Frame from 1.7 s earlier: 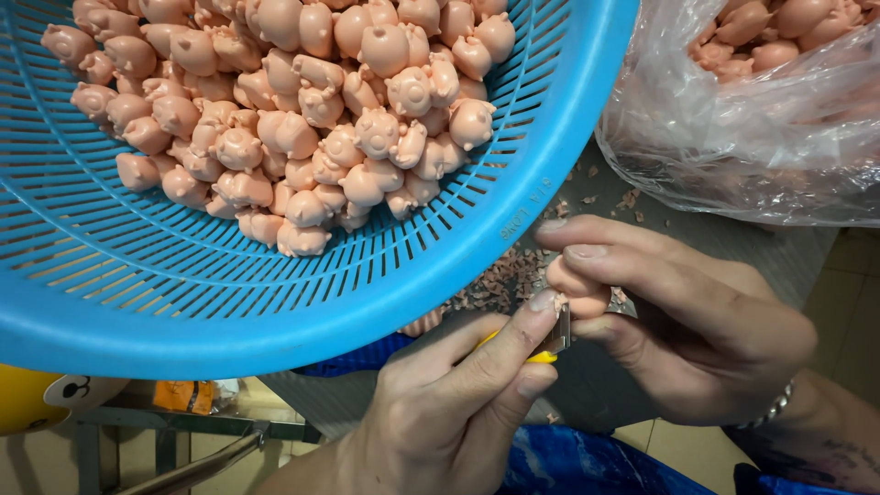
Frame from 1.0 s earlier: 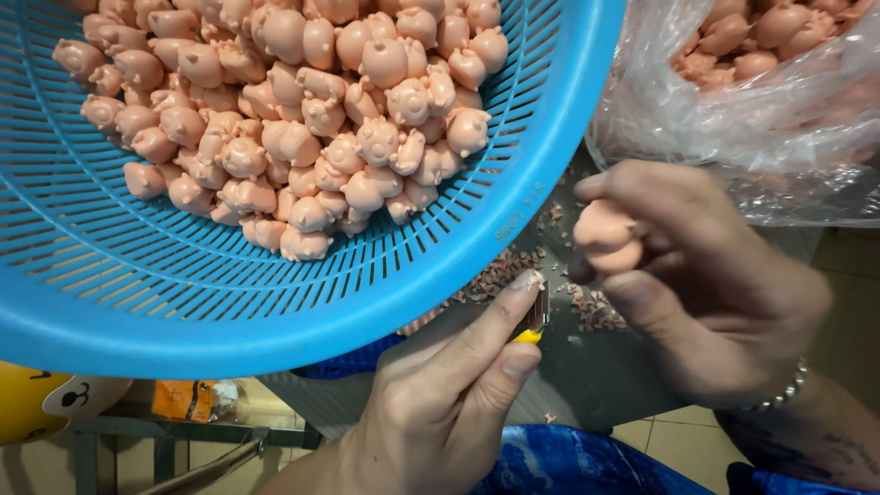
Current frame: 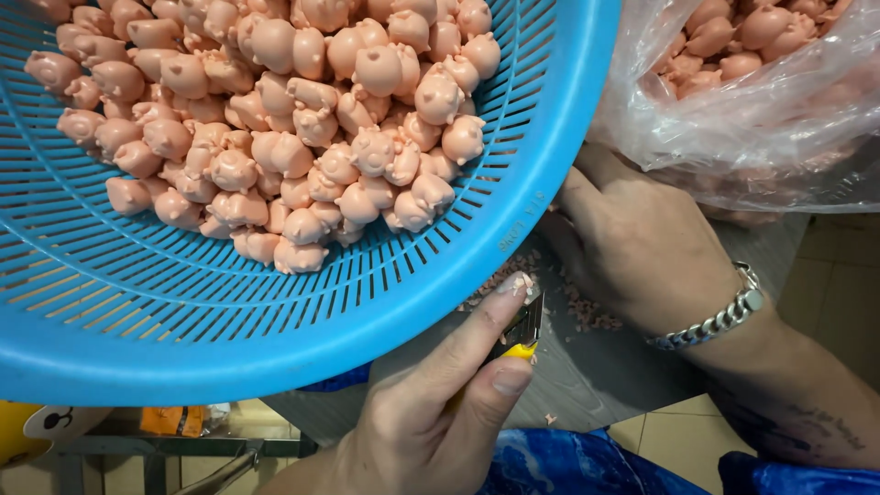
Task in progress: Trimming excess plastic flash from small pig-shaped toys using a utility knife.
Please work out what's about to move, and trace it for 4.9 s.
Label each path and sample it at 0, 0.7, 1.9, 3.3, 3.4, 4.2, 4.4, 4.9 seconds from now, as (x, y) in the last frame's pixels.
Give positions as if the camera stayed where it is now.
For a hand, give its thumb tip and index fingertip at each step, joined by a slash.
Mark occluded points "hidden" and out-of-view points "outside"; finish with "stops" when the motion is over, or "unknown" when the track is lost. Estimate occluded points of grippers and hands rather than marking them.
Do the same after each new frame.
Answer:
left hand: (522, 365)/(522, 295) (524, 372)/(522, 293) (529, 372)/(516, 292) (521, 371)/(518, 294) (527, 371)/(524, 301) (533, 368)/(544, 311) (529, 374)/(544, 313) (530, 376)/(548, 318)
right hand: (549, 221)/(538, 147) (581, 318)/(558, 227) (576, 336)/(574, 266) (591, 296)/(568, 231) (584, 330)/(565, 224) (583, 335)/(556, 243) (583, 341)/(558, 250) (589, 341)/(553, 248)

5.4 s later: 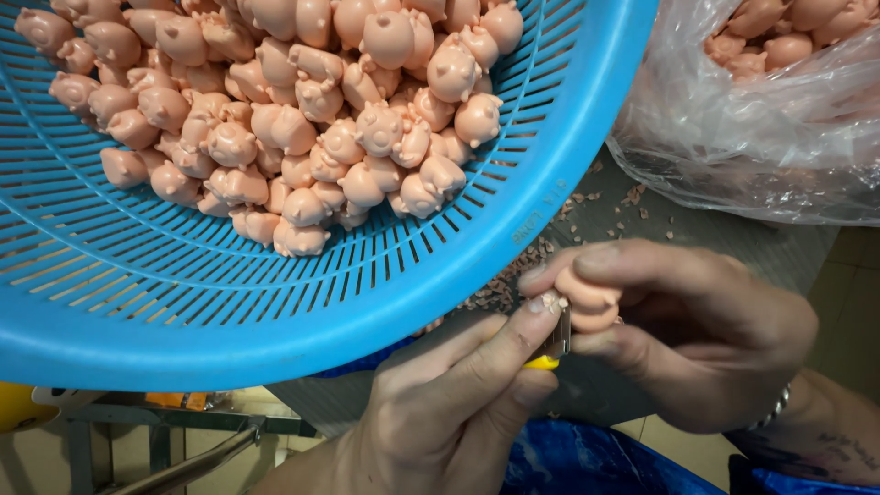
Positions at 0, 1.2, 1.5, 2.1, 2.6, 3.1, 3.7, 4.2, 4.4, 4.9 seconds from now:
pink plastic pig toy: (588, 298) (584, 283) (585, 285) (583, 283) (591, 272) (581, 280) (582, 290) (599, 274) (599, 270) (578, 288)
left hand: (542, 384)/(560, 319) (548, 382)/(558, 321) (546, 384)/(561, 320) (541, 374)/(548, 316) (541, 380)/(553, 312) (546, 374)/(556, 318) (537, 375)/(546, 315) (530, 379)/(538, 311) (532, 384)/(539, 315) (556, 380)/(524, 294)
right hand: (591, 348)/(588, 262) (603, 334)/(584, 241) (600, 339)/(586, 246) (589, 337)/(588, 250) (602, 317)/(582, 223) (597, 330)/(580, 237) (586, 340)/(586, 256) (616, 316)/(580, 228) (616, 297)/(572, 220) (612, 313)/(573, 248)

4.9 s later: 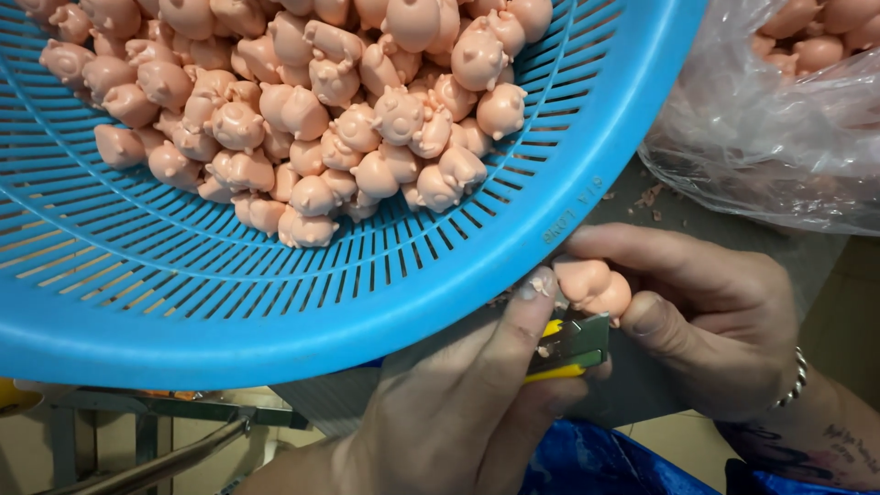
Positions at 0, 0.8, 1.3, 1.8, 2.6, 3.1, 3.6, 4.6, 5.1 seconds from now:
yellow utility knife: (561, 352) (559, 351) (556, 345) (555, 344) (550, 342) (550, 345) (549, 345) (544, 341) (527, 352)
left hand: (576, 383)/(548, 292) (572, 374)/(548, 300) (567, 367)/(542, 297) (567, 370)/(543, 298) (562, 364)/(536, 297) (563, 371)/(537, 297) (560, 374)/(546, 294) (553, 367)/(543, 292) (546, 381)/(522, 285)
right hand: (628, 314)/(588, 245) (615, 318)/(590, 254) (616, 315)/(592, 248) (616, 315)/(594, 242) (615, 314)/(593, 248) (614, 318)/(590, 247) (610, 319)/(587, 253) (601, 322)/(583, 258) (629, 306)/(594, 226)

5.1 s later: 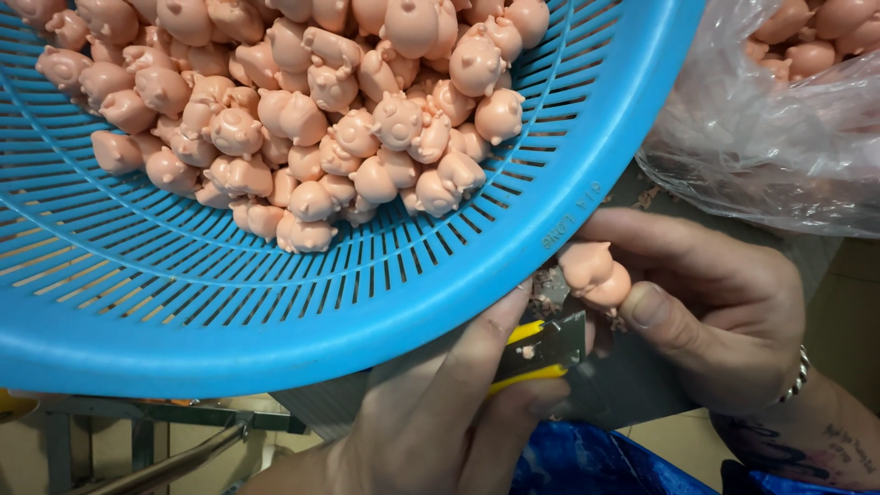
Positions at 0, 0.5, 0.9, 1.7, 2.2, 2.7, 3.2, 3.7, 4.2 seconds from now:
yellow utility knife: (533, 353) (520, 376) (533, 384) (551, 352) (565, 364) (551, 359) (565, 366) (581, 366) (594, 354)
pink plastic pig toy: (594, 275) (535, 34) (454, 76) stops
pink plastic pig toy: hidden hidden hidden (605, 297) (615, 308) (615, 297) (622, 294) (633, 295) (644, 286)
left hand: (553, 382)/(528, 286) (545, 412)/(516, 330) (553, 419)/(534, 338) (574, 396)/(552, 287) (574, 397)/(574, 325) (564, 394)/(560, 307) (574, 397)/(584, 332) (577, 399)/(606, 327) (581, 392)/(633, 321)
right hand: (634, 307)/(598, 226) (745, 158)/outside (582, 226)/(570, 155) (616, 344)/(610, 270) (614, 354)/(626, 278) (622, 344)/(619, 237) (653, 313)/(618, 246) (660, 302)/(616, 247) (671, 290)/(634, 234)

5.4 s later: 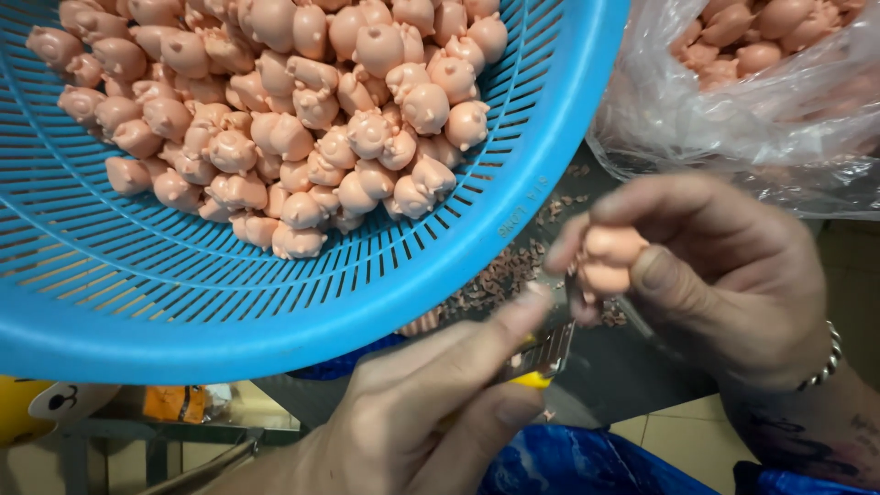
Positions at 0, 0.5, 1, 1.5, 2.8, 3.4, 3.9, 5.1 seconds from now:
yellow utility knife: (529, 364) (480, 369) (653, 416) (624, 340) (608, 325) (597, 312) (605, 324) (590, 299)
pink plastic pig toy: (610, 260) (458, 128) stops
pink plastic pig toy: hidden hidden hidden (631, 252) (651, 281) (657, 255) (648, 260) (640, 274)
left hand: (527, 404)/(540, 309) (501, 404)/(503, 306) (650, 483)/(684, 335) (649, 385)/(643, 246) (607, 361)/(626, 271) (609, 352)/(609, 243) (609, 357)/(624, 276) (590, 325)/(609, 258)
right hand: (645, 269)/(609, 208) (639, 150)/(630, 133) (542, 213)/(542, 185) (656, 282)/(640, 224) (646, 329)/(650, 252) (693, 280)/(685, 216) (649, 299)/(668, 217) (630, 311)/(650, 248)

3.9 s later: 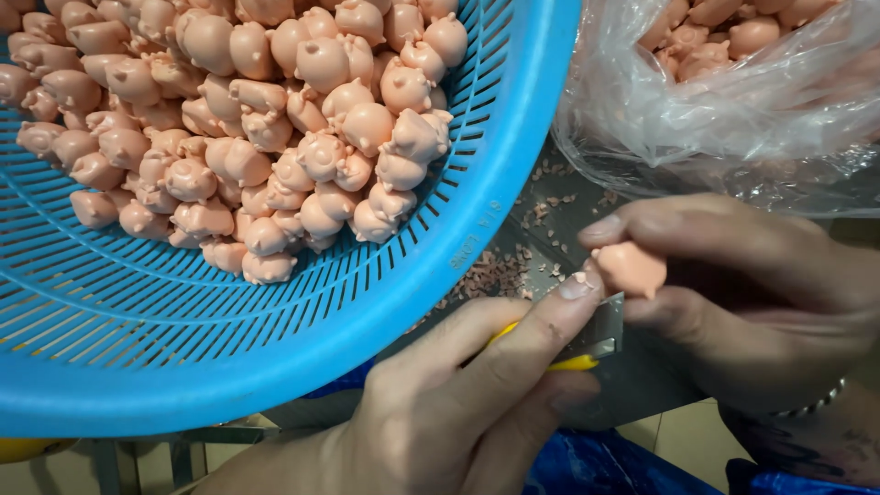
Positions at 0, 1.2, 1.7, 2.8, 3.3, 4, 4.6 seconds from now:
yellow utility knife: (572, 349) (554, 324) (571, 344) (565, 338) (563, 339) (559, 331) (557, 317)
pink plastic pig toy: (630, 269) (623, 283) (625, 264) (624, 269) (625, 272) (621, 267) (634, 249)
left hand: (579, 383)/(588, 300) (557, 349)/(571, 281) (578, 378)/(588, 299) (564, 367)/(599, 305) (558, 370)/(599, 307) (561, 363)/(590, 298) (556, 359)/(567, 283)
right hand: (633, 309)/(647, 225) (615, 322)/(631, 256) (640, 331)/(618, 214) (638, 326)/(620, 221) (629, 320)/(622, 230) (609, 311)/(628, 234) (636, 301)/(632, 188)

